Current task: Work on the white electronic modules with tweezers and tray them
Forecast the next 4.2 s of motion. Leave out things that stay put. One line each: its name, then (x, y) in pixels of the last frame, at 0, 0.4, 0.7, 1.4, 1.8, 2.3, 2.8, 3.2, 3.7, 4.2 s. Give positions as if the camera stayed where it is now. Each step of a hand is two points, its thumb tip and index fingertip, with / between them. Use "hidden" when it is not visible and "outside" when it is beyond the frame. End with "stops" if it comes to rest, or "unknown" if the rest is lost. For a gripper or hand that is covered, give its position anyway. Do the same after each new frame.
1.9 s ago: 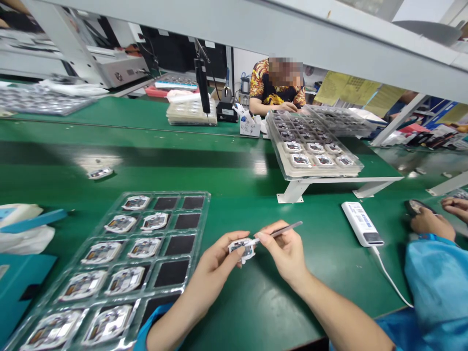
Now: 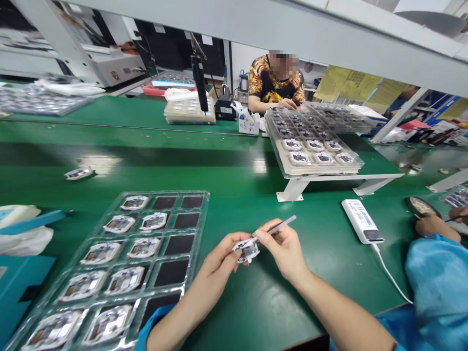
metal tweezers: (273, 229) (276, 228) (275, 229) (276, 232) (277, 231) (276, 237) (279, 265) (276, 238) stops
left hand: (244, 246)/(251, 241) (245, 252)/(251, 241) (246, 251)/(253, 241) (246, 249)/(253, 241) (238, 238)/(246, 237) (242, 238)/(247, 246) (242, 241)/(244, 247) (243, 239)/(247, 248) (243, 239)/(244, 249) (244, 242)/(247, 246)
right hand: (255, 232)/(260, 234) (258, 232)/(261, 233) (258, 233)/(261, 234) (258, 237)/(261, 239) (259, 235)/(261, 232) (256, 241)/(259, 241) (250, 261)/(246, 266) (255, 242)/(257, 242) (256, 242)/(259, 240) (255, 243)/(256, 243)

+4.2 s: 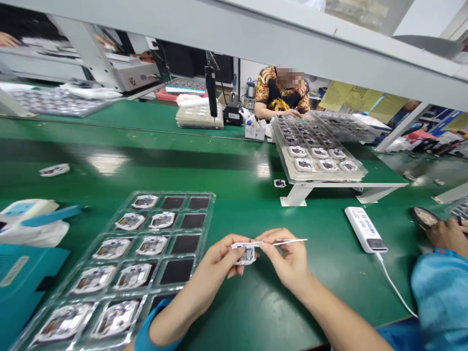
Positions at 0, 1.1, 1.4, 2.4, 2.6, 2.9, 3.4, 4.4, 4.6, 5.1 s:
metal tweezers: (282, 243) (283, 239) (283, 255) (280, 262) (285, 260) (286, 237) (278, 233) (283, 239) (283, 233) (281, 232)
white electronic module: (244, 254) (244, 249) (238, 239) (220, 174) stops
white electronic module: (279, 183) (279, 183) (279, 183) (281, 182) (275, 199) (257, 240) (242, 247) (245, 250) stops
left hand: (250, 243)/(252, 248) (255, 258)/(251, 239) (250, 247)/(246, 234) (275, 184)/(270, 181) (269, 203)/(259, 195) (252, 234)/(248, 227) (250, 247)/(248, 240) (251, 243)/(250, 243) (254, 248)/(249, 242) (254, 252)/(251, 244)
right hand: (260, 245)/(262, 245) (263, 241)/(264, 241) (263, 253)/(262, 255) (259, 263)/(258, 258) (264, 260)/(266, 256) (267, 239)/(267, 238) (263, 234)/(265, 237) (262, 243)/(264, 243) (265, 235)/(267, 235) (264, 233)/(267, 234)

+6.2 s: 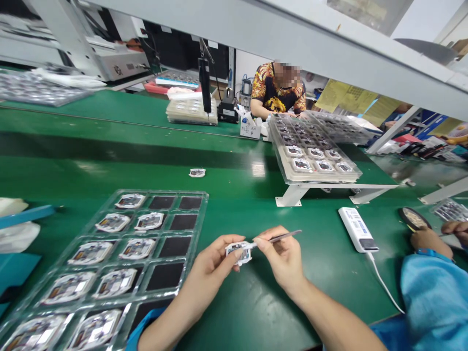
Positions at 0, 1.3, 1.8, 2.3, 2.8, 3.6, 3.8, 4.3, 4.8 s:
metal tweezers: (278, 238) (272, 239) (274, 237) (272, 235) (273, 235) (274, 237) (274, 239) (276, 240) (277, 261)
left hand: (248, 250)/(246, 242) (241, 243)/(246, 247) (243, 245)/(247, 245) (245, 252)/(249, 247) (245, 256)/(250, 247) (245, 256)/(250, 245) (245, 251)/(250, 246) (238, 241)/(244, 248) (240, 242)/(242, 251)
right hand: (258, 239)/(260, 241) (253, 241)/(255, 243) (256, 239)/(257, 240) (255, 237)/(258, 239) (257, 238)/(259, 240) (256, 241)/(257, 244) (255, 242)/(257, 243) (257, 242)/(259, 241) (252, 260)/(252, 261)

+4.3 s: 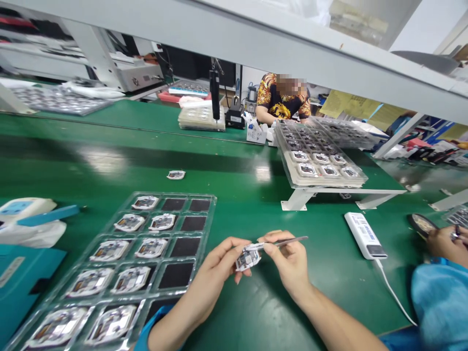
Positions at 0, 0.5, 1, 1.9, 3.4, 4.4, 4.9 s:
metal tweezers: (283, 242) (285, 262) (285, 259) (280, 248) (279, 253) hidden hidden
white electronic module: (247, 258) (247, 260) (245, 262) (246, 264) (244, 259) (237, 220) (221, 179)
left hand: (247, 243)/(252, 249) (249, 243)/(250, 252) (249, 245)/(251, 256) (253, 248)/(250, 260) (251, 251)/(252, 252) (251, 215)/(249, 209) (286, 192)/(286, 183)
right hand: (265, 244)/(267, 243) (261, 260)/(261, 262) (263, 258)/(262, 260) (261, 251)/(262, 253) (261, 252)/(260, 255) unknown

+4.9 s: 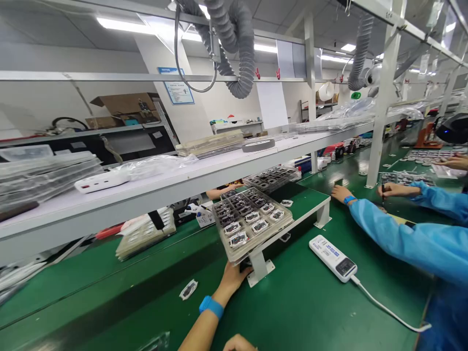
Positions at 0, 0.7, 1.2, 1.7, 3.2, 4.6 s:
white electronic module: hidden (207, 326) outside outside outside outside
left hand: (251, 261)/(248, 251) (218, 331)/(211, 313) outside outside outside outside

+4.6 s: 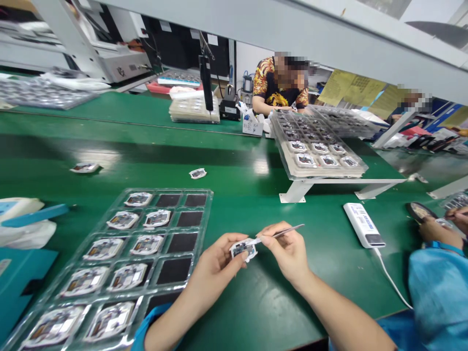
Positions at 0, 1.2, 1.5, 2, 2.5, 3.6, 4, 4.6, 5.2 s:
metal tweezers: (280, 233) (275, 236) (276, 232) (275, 233) (276, 232) (276, 234) (282, 257) (276, 241) (276, 236)
left hand: (251, 252)/(249, 242) (244, 240)/(250, 243) (247, 243)/(252, 242) (249, 248)/(253, 243) (250, 253)/(254, 244) (244, 240)/(248, 249) (243, 241)/(244, 251) (247, 245)/(246, 255) (248, 243)/(245, 255)
right hand: (261, 237)/(264, 236) (256, 239)/(258, 240) (258, 234)/(260, 236) (257, 234)/(260, 237) (258, 235)/(261, 236) (257, 239)/(260, 237) (257, 257)/(255, 259) (257, 246)/(257, 247) (260, 242)/(260, 241)

